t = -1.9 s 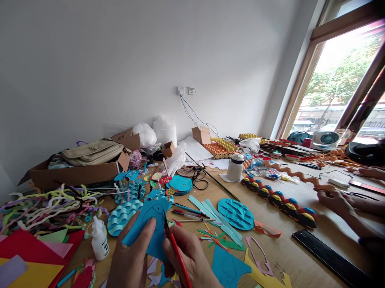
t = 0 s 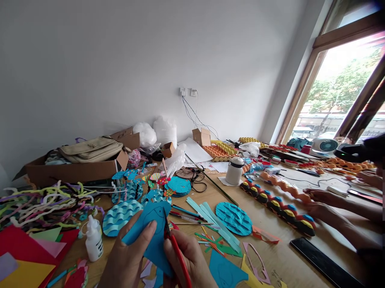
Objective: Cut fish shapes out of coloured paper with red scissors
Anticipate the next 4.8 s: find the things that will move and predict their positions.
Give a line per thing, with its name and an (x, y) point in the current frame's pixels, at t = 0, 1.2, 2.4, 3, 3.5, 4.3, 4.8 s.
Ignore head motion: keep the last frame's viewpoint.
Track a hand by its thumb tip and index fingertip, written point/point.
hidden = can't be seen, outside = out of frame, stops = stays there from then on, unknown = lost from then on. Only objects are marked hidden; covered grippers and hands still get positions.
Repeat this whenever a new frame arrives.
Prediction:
red scissors: (177, 251) (176, 257) (175, 259) (175, 261) (171, 262) stops
blue paper with fish outline: (152, 234) (148, 241) (145, 246) (141, 247) (130, 251) (130, 251) (127, 254)
left hand: (143, 239)/(149, 224) (141, 251)/(147, 232) (146, 233)/(145, 219) (144, 231)/(138, 214) (139, 232)/(140, 214) (142, 231)/(146, 217) (145, 234)/(148, 232)
right hand: (161, 233)/(163, 256) (162, 241)/(161, 260) (163, 243)/(160, 265) (162, 246)/(160, 269) (156, 255)/(159, 277) (157, 251)/(160, 273) (157, 255)/(156, 277)

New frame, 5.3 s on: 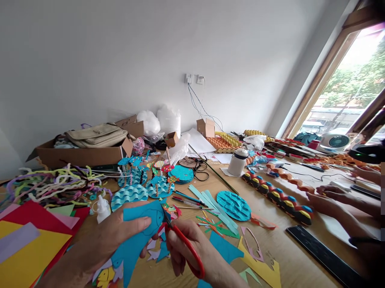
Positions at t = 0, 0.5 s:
red scissors: (182, 239) (190, 248)
left hand: (156, 215)/(158, 210) (158, 219)/(160, 225)
right hand: (168, 229)/(171, 253) (176, 248)/(185, 263)

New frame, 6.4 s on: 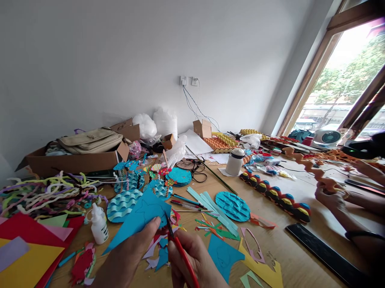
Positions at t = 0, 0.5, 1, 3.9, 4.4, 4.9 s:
red scissors: (179, 247) (179, 249) (179, 251) (183, 256) stops
blue paper with fish outline: hidden hidden (142, 218) hidden (153, 230) (153, 230)

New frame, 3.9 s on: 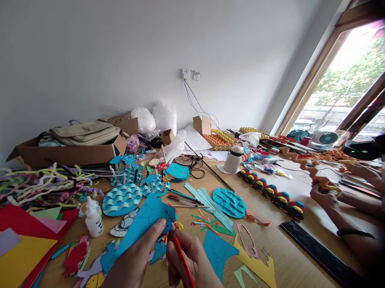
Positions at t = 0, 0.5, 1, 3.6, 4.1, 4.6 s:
right hand: (160, 237)/(167, 256) (166, 236)/(169, 258) (165, 235)/(168, 257) (167, 239)/(170, 261) (164, 239)/(171, 262) (164, 244)/(167, 265)

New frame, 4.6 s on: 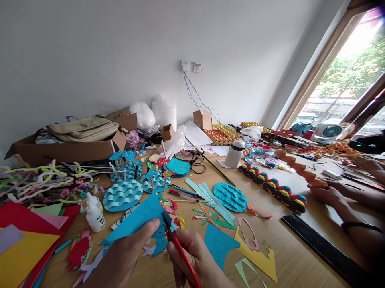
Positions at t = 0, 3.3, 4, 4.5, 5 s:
blue paper with fish outline: (144, 220) (144, 217) (136, 216) (143, 218) (146, 221)
left hand: (157, 218)/(159, 213) (156, 220)/(154, 226) (152, 216)/(146, 232) (156, 221)/(150, 233) (156, 223)/(155, 231)
right hand: (165, 240)/(168, 260) (163, 244)/(167, 266) (164, 248)/(173, 268) (159, 240)/(168, 262) (164, 240)/(168, 263)

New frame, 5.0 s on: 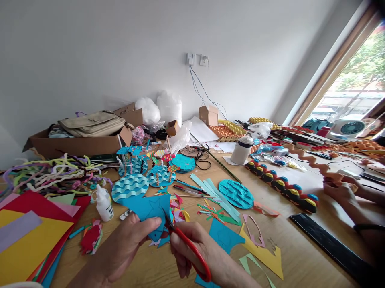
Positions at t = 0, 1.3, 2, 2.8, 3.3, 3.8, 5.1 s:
red scissors: (186, 242) (185, 242) (185, 242) (183, 241) (184, 245) (187, 247) (191, 248)
left hand: (163, 215)/(162, 222) (164, 217)/(154, 227) (160, 210)/(156, 220) (164, 212)/(158, 221) (163, 211)/(153, 224) (163, 213)/(161, 222) (165, 217)/(171, 226)
right hand: (170, 231)/(174, 253) (170, 231)/(177, 255) (169, 232)/(176, 255) (167, 234)/(176, 254) (166, 240)/(178, 256) (169, 246)/(183, 260) (176, 250)/(189, 260)

